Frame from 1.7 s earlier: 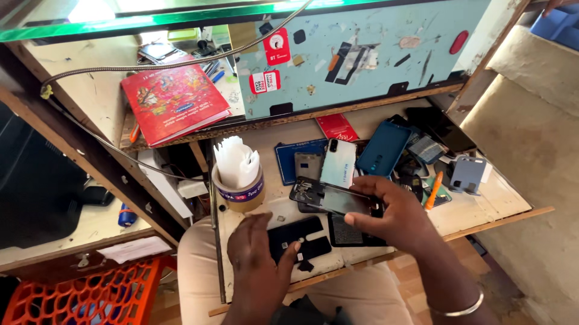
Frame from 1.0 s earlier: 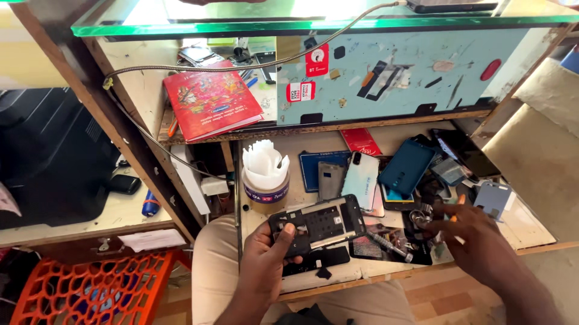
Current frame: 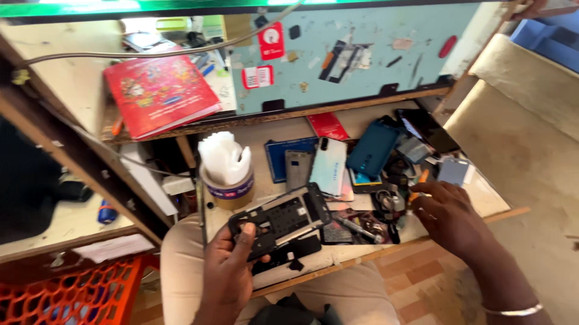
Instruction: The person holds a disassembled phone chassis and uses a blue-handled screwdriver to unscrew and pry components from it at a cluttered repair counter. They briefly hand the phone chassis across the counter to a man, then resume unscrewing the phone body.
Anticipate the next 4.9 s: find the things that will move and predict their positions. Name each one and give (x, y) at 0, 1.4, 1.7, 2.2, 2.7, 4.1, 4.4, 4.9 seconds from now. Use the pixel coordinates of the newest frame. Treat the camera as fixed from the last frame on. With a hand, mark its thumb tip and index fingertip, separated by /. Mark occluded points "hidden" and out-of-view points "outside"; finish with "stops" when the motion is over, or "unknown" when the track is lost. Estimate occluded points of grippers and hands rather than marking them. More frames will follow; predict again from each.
black phone chassis: (280, 222) (277, 224) (270, 231) (266, 237) (272, 231) (284, 220) (303, 214) (327, 202)
orange-handled craft knife: (419, 186) (325, 208) (319, 213) (320, 237) (314, 258) (366, 204) hidden hidden
left hand: (247, 227)/(254, 226) (266, 238)/(260, 218) (257, 247)/(255, 226) (262, 250)/(256, 228) (264, 255)/(258, 233) (269, 238)/(261, 220) (273, 245)/(265, 219) (77, 196)/(58, 200)
right hand: (418, 213)/(415, 208) (297, 206)/(287, 183) (288, 211)/(278, 191) (288, 222)/(277, 201) (286, 236)/(278, 217) (341, 201)/(337, 180) (339, 212)/(332, 199) (352, 203)/(345, 190)

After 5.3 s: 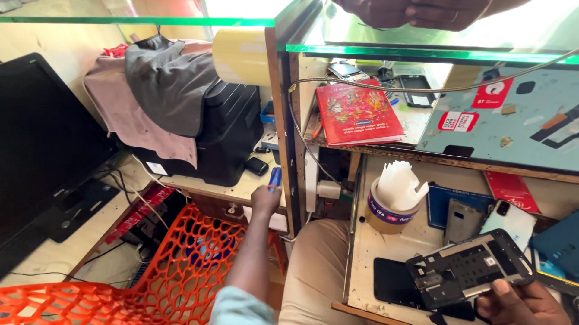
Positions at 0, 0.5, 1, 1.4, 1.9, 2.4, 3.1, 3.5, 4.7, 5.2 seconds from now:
black phone chassis: (469, 269) (450, 290) (437, 270) (431, 275) (403, 277) (401, 276) (414, 296) (430, 299) (422, 309) (422, 309)
blue-handled electric screwdriver: (275, 179) (275, 269) outside outside outside outside outside outside outside (391, 299)
metal-sheathed charging cable: (416, 90) (416, 90) (416, 90) (416, 90) (416, 90) (416, 90) (416, 90) (416, 90) (396, 107) (403, 152)
left hand: (288, 178)/(275, 185) (291, 296)/(292, 275) outside outside/(449, 320) (403, 305)/(397, 270) (404, 308)/(397, 274) (422, 310)/(417, 280) outside outside/(411, 309) outside/(398, 293)
right hand: (498, 283)/(496, 271) (510, 321)/(507, 304) outside/(546, 307) (528, 315)/(526, 278) outside outside (532, 324)/(497, 312) outside/(507, 319) outside unknown

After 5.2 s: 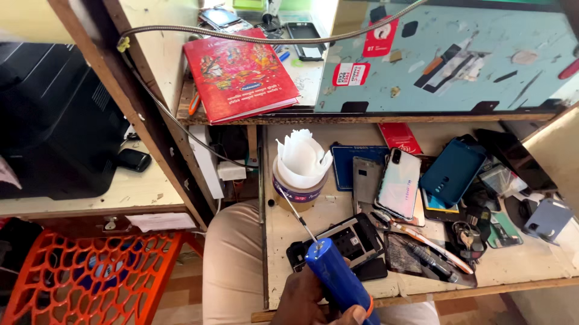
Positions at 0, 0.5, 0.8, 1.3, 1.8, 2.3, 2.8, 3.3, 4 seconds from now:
black phone chassis: (338, 244) (338, 244) (338, 244) (338, 244) (338, 244) (338, 244) (338, 244) (338, 244) (353, 259)
blue-handled electric screwdriver: (340, 280) (315, 287) outside outside outside outside outside outside outside
metal-sheathed charging cable: (335, 94) (403, 223) outside outside outside outside outside outside outside
left hand: (360, 307)/(343, 263) (336, 313)/(320, 266) outside outside outside outside outside outside outside

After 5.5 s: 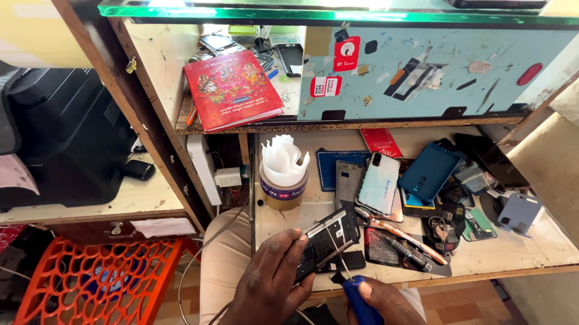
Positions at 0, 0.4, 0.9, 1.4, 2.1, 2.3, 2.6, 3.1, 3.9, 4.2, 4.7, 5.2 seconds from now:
black phone chassis: (318, 243) (324, 245) (326, 249) (326, 251) (324, 249) (324, 248) (325, 249) (324, 250) (327, 249) (328, 249) (323, 253) (326, 255)
blue-handled electric screwdriver: (361, 302) (362, 301) (364, 300) (367, 301) (364, 297) (364, 297) (365, 298) (365, 298) (364, 296) (363, 294) (369, 281) (363, 285)
left hand: (312, 280)/(302, 237) (316, 282)/(304, 238) (318, 287)/(305, 242) (318, 288)/(305, 243) (317, 286)/(305, 243) (317, 286)/(306, 242) (316, 288)/(305, 243) (315, 286)/(304, 243) (317, 287)/(305, 243) (317, 285)/(305, 244) (318, 290)/(290, 248) (308, 275)/(295, 236)
right hand: (365, 283)/(348, 295) (364, 284)/(347, 296) (368, 281)/(350, 293) (369, 281)/(352, 295) (366, 278)/(350, 292) (366, 276)/(350, 289) (368, 276)/(352, 293) (368, 277)/(352, 294) (370, 276)/(351, 292) (370, 276)/(351, 290) (372, 279)/(360, 257) (373, 268)/(348, 263)

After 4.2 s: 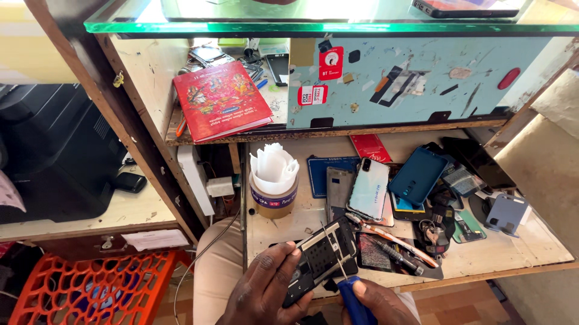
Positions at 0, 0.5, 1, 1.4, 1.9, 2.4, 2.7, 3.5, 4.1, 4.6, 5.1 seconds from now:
black phone chassis: (318, 256) (313, 261) (316, 263) (314, 277) stops
blue-handled electric screwdriver: (356, 301) (361, 287) (355, 291) (345, 304) (346, 312) (345, 304) stops
left hand: (308, 294)/(294, 252) (308, 299)/(279, 256) (298, 284)/(285, 244) (309, 274)/(312, 281) (305, 279)/(310, 285) (303, 274)/(310, 282) (304, 274)/(310, 283) (308, 277)/(314, 285) (308, 277)/(312, 288) (308, 276)/(313, 285) (304, 274)/(314, 280)
right hand: (362, 282)/(344, 297) (364, 284)/(352, 263) (363, 274)/(340, 269) (355, 291)/(333, 287) (354, 297)/(333, 298) (354, 291)/(334, 294) (354, 289)/(335, 294) (355, 293)/(337, 292) stops

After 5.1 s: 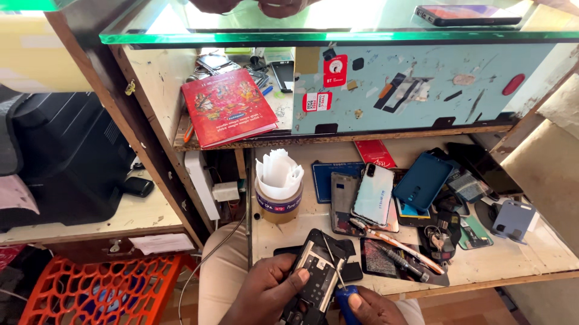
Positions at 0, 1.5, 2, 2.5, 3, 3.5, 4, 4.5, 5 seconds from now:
black phone chassis: (314, 276) (305, 265) (295, 256) (289, 241) (300, 251) (297, 255) (294, 254) (295, 252) (298, 251)
blue-handled electric screwdriver: (348, 305) (344, 293) (338, 280) (353, 250) (343, 280) (339, 279) (337, 279) (340, 278) (344, 278)
left hand: (306, 273)/(316, 280) (294, 265)/(309, 262) (285, 260)/(290, 243) (285, 235)/(276, 204) (290, 242)/(290, 215) stops
right hand: (357, 296)/(341, 297) (355, 281)/(339, 282) (349, 278)/(331, 274) (364, 235)/(339, 242) (348, 269)/(333, 273) (343, 271)/(333, 265) (341, 272)/(334, 263) (346, 270)/(340, 269) (351, 270)/(342, 275)

